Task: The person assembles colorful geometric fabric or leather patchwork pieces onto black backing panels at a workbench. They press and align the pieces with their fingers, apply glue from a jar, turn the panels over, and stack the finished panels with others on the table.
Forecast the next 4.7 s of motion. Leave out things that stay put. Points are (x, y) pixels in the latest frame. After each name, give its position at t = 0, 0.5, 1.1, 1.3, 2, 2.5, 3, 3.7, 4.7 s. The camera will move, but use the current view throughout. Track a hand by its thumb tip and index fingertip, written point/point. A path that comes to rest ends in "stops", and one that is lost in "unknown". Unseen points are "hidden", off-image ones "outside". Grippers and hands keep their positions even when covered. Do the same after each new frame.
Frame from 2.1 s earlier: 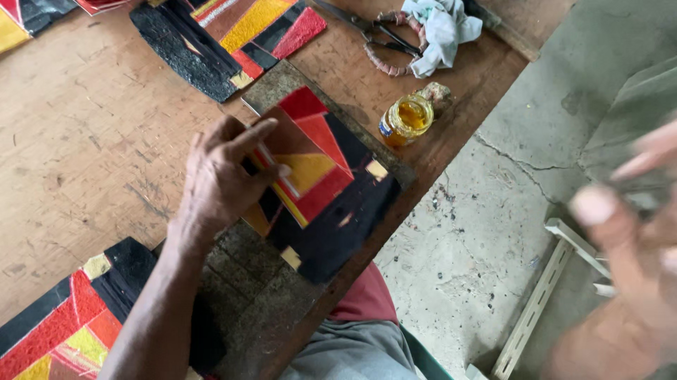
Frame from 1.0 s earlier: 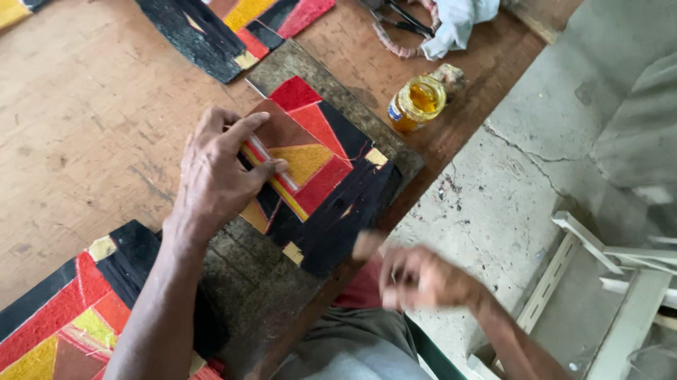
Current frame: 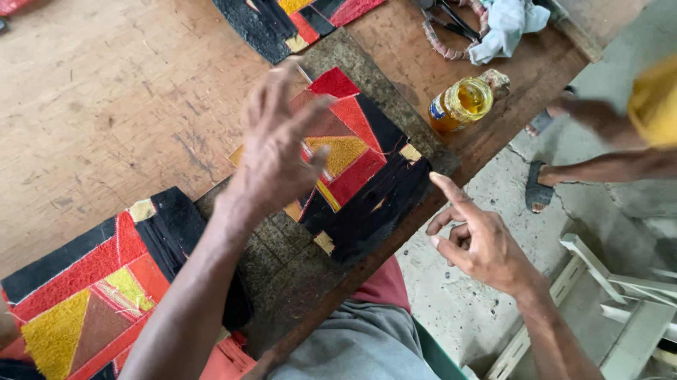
red, yellow and black leather patchwork panel with tan corner: (337, 163) (336, 164) (336, 165) (335, 166) (335, 165) (333, 166) (333, 166) (335, 165) (323, 171)
left hand: (332, 154)/(336, 110) (365, 189)/(372, 140) (364, 190)/(371, 142) (364, 190)/(370, 142) (365, 191)/(369, 140) (367, 191)/(370, 140) (334, 158)/(334, 110) (341, 154)/(350, 140) (345, 131)/(339, 107)
right hand: (436, 247)/(432, 180) (441, 237)/(427, 175) (430, 258)/(398, 212) (439, 251)/(411, 209) (485, 158)/(479, 115) (477, 145)/(475, 112) (477, 233)/(452, 160) (376, 322)/(345, 249) (528, 148)/(527, 103)

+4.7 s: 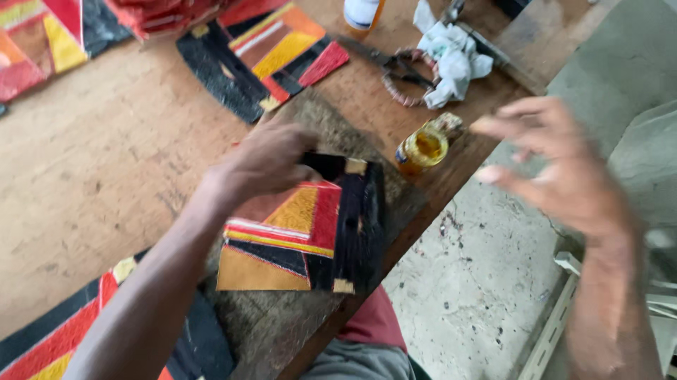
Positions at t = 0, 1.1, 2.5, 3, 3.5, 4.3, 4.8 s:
red, yellow and black leather patchwork panel with tan corner: (300, 216) (324, 225) stops
left hand: (318, 178)/(311, 157) (298, 213)/(298, 178) stops
right hand: (482, 184)/(475, 145) (553, 234)/(591, 163) (379, 320)/(364, 281) (367, 351)/(335, 294) (381, 344)/(345, 303) (377, 323)/(363, 258) (375, 346)/(372, 309)

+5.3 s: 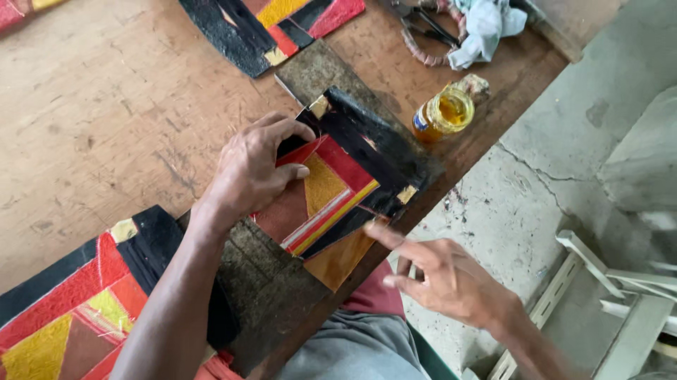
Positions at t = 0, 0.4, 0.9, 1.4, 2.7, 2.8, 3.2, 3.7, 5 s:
red, yellow and black leather patchwork panel with tan corner: (332, 189) (329, 190) (330, 188) (332, 188) (332, 171) (334, 172) (337, 177) stops
left hand: (307, 172)/(308, 137) (308, 174)/(309, 138) (307, 172)/(309, 135) (310, 175)/(310, 138) (301, 197)/(297, 169) (306, 203)/(299, 172) (315, 222)/(302, 174) stops
right hand: (407, 254)/(398, 199) (422, 238)/(422, 180) (402, 260)/(403, 203) (370, 313)/(336, 263) (448, 155)/(440, 128) (446, 156)/(436, 128) (512, 160)/(523, 121) (421, 275)/(406, 206) (409, 278)/(397, 255)

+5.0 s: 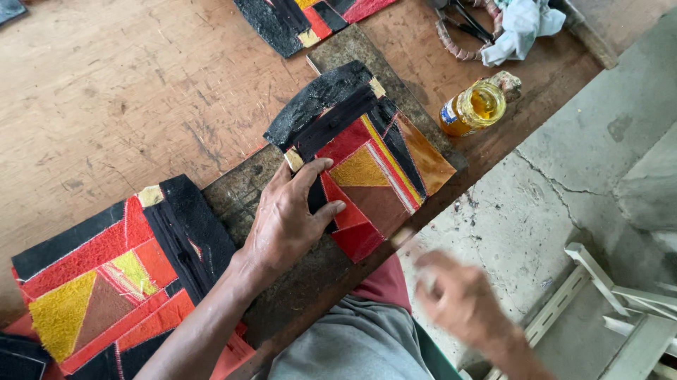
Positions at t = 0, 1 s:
right hand: (421, 272)/(411, 249) (458, 237)/(444, 199)

